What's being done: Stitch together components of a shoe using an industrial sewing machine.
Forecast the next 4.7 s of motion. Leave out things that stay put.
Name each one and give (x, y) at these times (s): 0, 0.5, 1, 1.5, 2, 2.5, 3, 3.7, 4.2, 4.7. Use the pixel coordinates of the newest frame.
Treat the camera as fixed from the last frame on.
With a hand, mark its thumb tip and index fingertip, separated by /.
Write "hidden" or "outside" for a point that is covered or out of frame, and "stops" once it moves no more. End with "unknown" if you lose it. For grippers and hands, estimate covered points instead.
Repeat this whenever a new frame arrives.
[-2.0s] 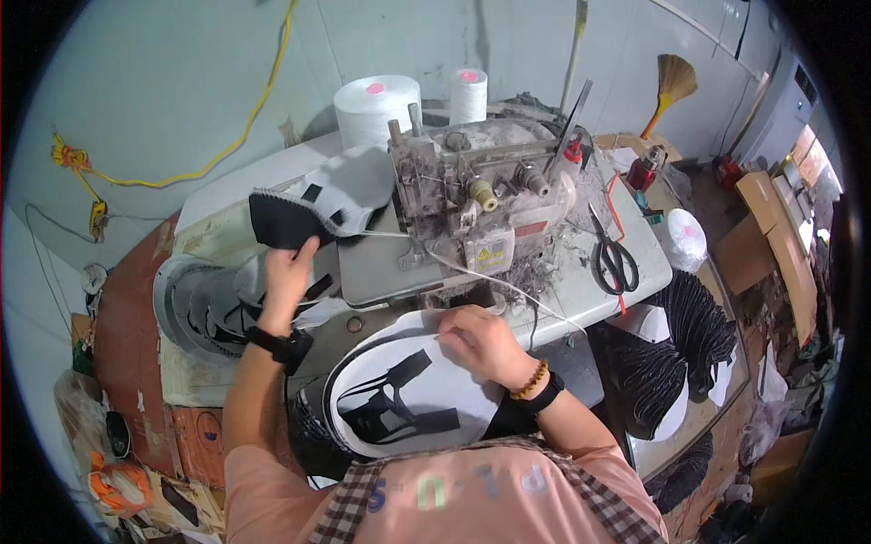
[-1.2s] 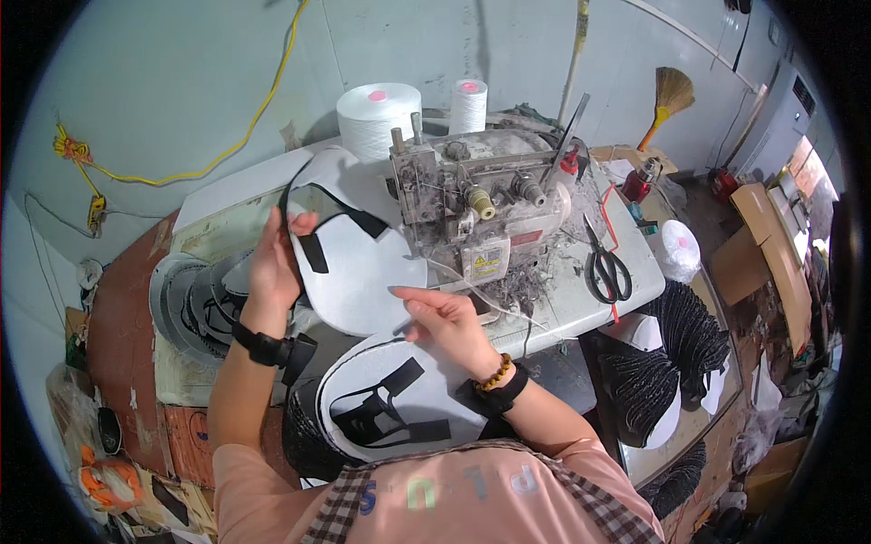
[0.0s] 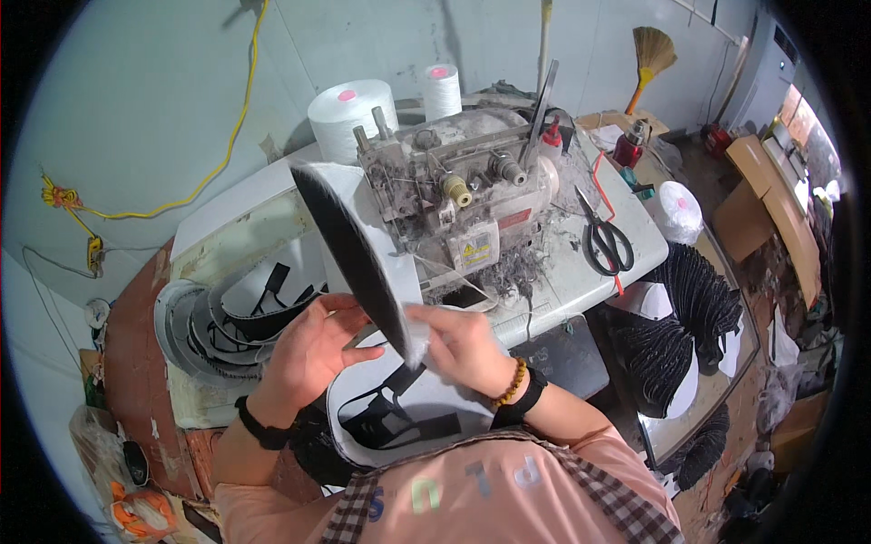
black and white shoe upper: (361, 261) (346, 268) (331, 285) (304, 216) (264, 284) stops
black and white shoe upper: (401, 405) (401, 405) (401, 405) (401, 405) (374, 307) (322, 266) (371, 276) (371, 296) (324, 249) (320, 250)
left hand: (310, 303)/(353, 300) (288, 248)/(311, 244) (332, 331)/(344, 349) (318, 253)/(312, 281) (329, 309)/(335, 273) (254, 273)/(267, 274) (346, 369)/(358, 361) (285, 259)/(329, 265) (280, 269)/(288, 262) (362, 282)/(357, 271)
right hand: (421, 335)/(407, 314) (434, 314)/(412, 291) (423, 302)/(415, 281) (437, 346)/(435, 332) (434, 291)/(420, 261) (400, 307)/(381, 295) (433, 328)/(406, 311) (434, 323)/(409, 297) (421, 306)/(405, 283) (396, 358)/(383, 324)

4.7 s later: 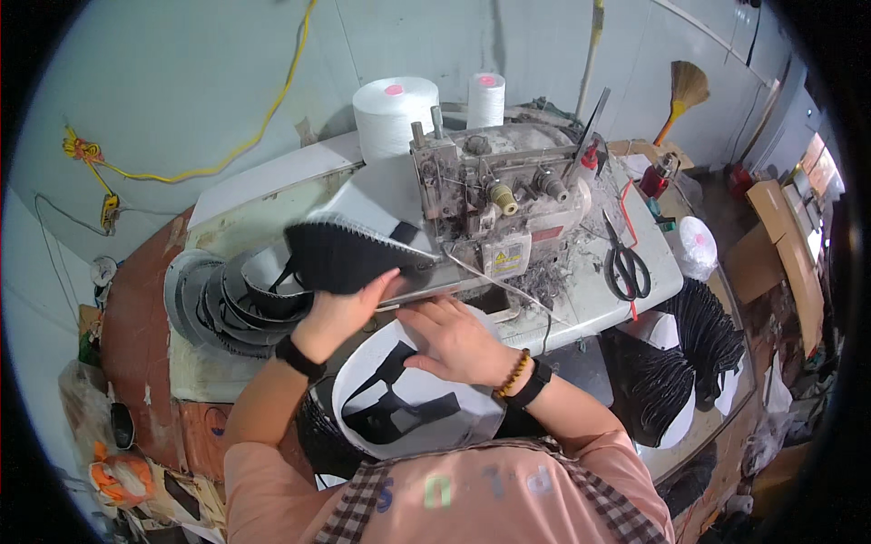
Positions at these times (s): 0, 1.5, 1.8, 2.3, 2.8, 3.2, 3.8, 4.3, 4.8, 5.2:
black and white shoe upper: (361, 238) (305, 261) (305, 261) (305, 261) (305, 261) (305, 261) hidden hidden hidden hidden
black and white shoe upper: (408, 392) (378, 285) (387, 234) (426, 285) (377, 231) (368, 277) (300, 249) stops
black and white shoe upper: hidden (435, 397) (435, 397) (435, 397) (435, 397) (435, 397) (449, 377) (390, 265) (360, 284) (427, 260)
left hand: (390, 276)/(386, 264) (362, 379)/(369, 368) (368, 341)/(379, 332) (324, 257)/(371, 275) (303, 230)/(307, 225) (387, 331)/(390, 328) (297, 279)/(292, 299) (310, 217)/(330, 237) (307, 339)/(321, 318) (374, 367)/(387, 349)
right hand: (415, 355)/(407, 320) (445, 320)/(424, 301) (461, 328)/(439, 308) (453, 323)/(435, 296) (447, 315)/(433, 284) (454, 317)/(454, 299) (488, 313)/(484, 304) (444, 295)/(430, 283) (428, 315)/(410, 296) (464, 336)/(440, 311)

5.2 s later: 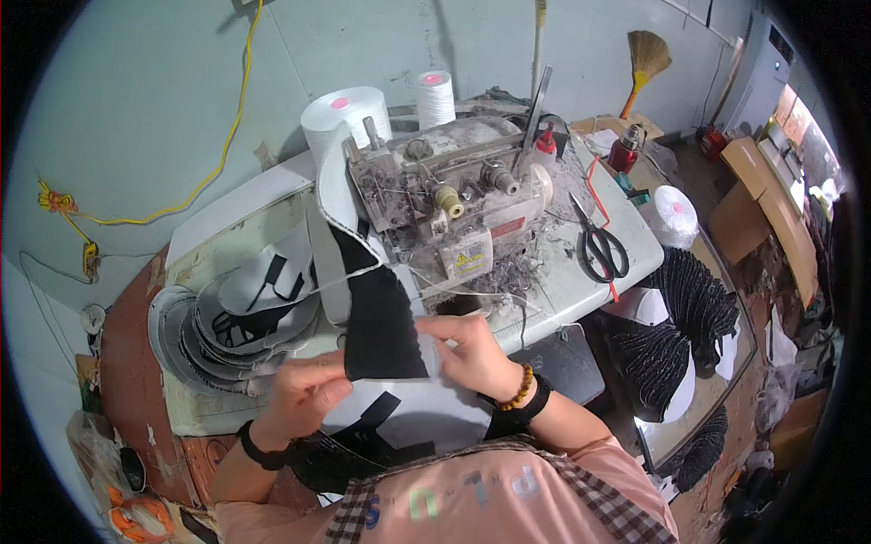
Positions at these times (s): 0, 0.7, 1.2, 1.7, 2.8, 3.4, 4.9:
black and white shoe upper: (370, 279) (360, 301) (308, 257) (328, 257) (238, 302) stops
black and white shoe upper: (401, 422) (401, 422) (401, 422) (401, 422) (413, 409) (367, 348) (345, 309)
left hand: (347, 386)/(358, 366) (280, 277)/(322, 275) (266, 286)/(278, 280) (350, 291)/(350, 283) (341, 351)/(339, 337) (311, 350)/(350, 309) (299, 295)/(297, 288)
right hand: (435, 343)/(406, 322) (424, 332)/(404, 307) (413, 312)/(392, 291) (407, 369)/(405, 339) (457, 346)/(456, 338) (428, 312)/(415, 290) unknown

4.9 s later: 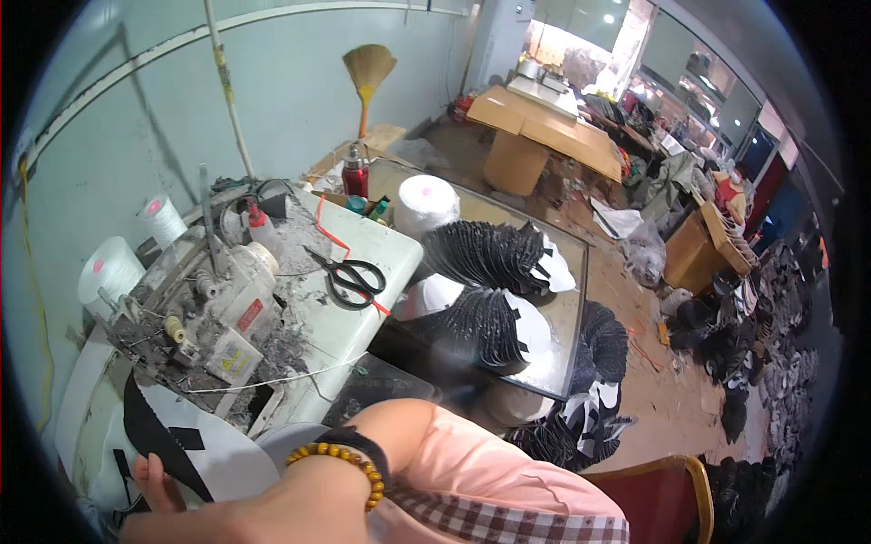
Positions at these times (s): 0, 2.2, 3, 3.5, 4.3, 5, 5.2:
black and white shoe upper: (191, 449) (180, 436) (164, 438) (136, 439) (127, 461) (95, 487) (95, 487)
black and white shoe upper: (241, 515) (241, 515) (241, 515) (241, 515) (209, 476) (136, 431) (146, 454)
left hand: (155, 456)/(151, 450) (214, 516)/(224, 506) (132, 443)/(139, 430) (148, 484)/(160, 480) (154, 475)/(165, 496) (98, 444)/(107, 431) (159, 503)/(166, 495)

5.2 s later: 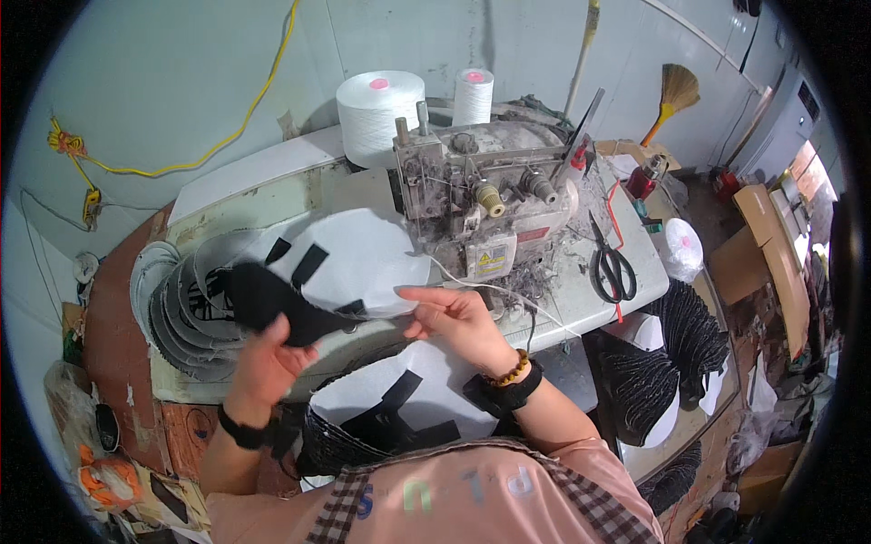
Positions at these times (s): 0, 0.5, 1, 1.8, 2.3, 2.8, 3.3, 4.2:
black and white shoe upper: (333, 276) (397, 251) (408, 300) (336, 275) (317, 188) (246, 289) stops
black and white shoe upper: (397, 404) (397, 404) (397, 404) (397, 404) (397, 404) (398, 320) (338, 256) (369, 221)
left hand: (279, 316)/(296, 314) (352, 331)/(361, 326) (312, 271)/(353, 279) (314, 321)/(319, 339) (321, 236)/(318, 248) (346, 311)/(350, 270) (254, 253)/(271, 255) (335, 310)/(356, 286)
right hand: (419, 311)/(399, 293) (446, 334)/(427, 319) (431, 325)/(420, 288) (434, 307)/(421, 277) (425, 369)/(424, 349) (450, 290)/(440, 268) (410, 305)/(392, 288) (421, 341)/(405, 318)

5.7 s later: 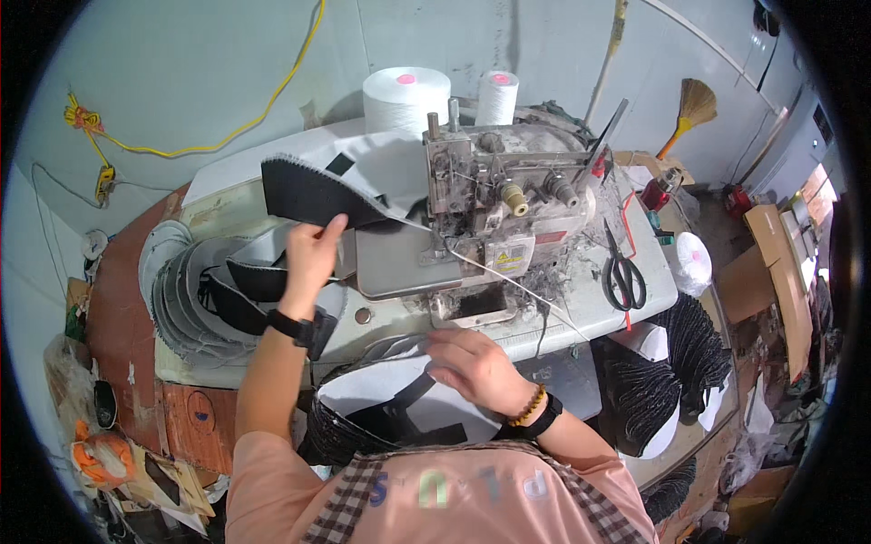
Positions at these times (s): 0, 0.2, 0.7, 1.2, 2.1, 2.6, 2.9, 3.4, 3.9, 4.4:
black and white shoe upper: (340, 184) (298, 238) (270, 262) (270, 262) (270, 262) (270, 262) (270, 262) (270, 262) hidden hidden
black and white shoe upper: (401, 401) (421, 385) (400, 278) (350, 278) (419, 308) (383, 244) (354, 253) (342, 188) (259, 262) (259, 262)
black and white shoe upper: hidden hidden (403, 397) (403, 397) (403, 397) (403, 397) (403, 397) (403, 397) (410, 305) (362, 235)
left hand: (346, 225)/(335, 247) (307, 265)/(288, 282) (340, 202)/(375, 210) (307, 321)/(326, 318) (344, 275)/(379, 273) (314, 211)/(330, 211) (315, 278)/(327, 295) (361, 233)/(357, 234) (370, 324)/(354, 276) (278, 206)/(301, 202)
right hand: (437, 371)/(434, 352) (474, 336)/(475, 327) (452, 293)/(440, 280) (436, 306)/(419, 284) (449, 330)/(431, 289) (449, 321)/(431, 286) (449, 304)/(435, 274) (425, 370)/(425, 350) (474, 285)/(472, 269) (427, 299)/(409, 284)

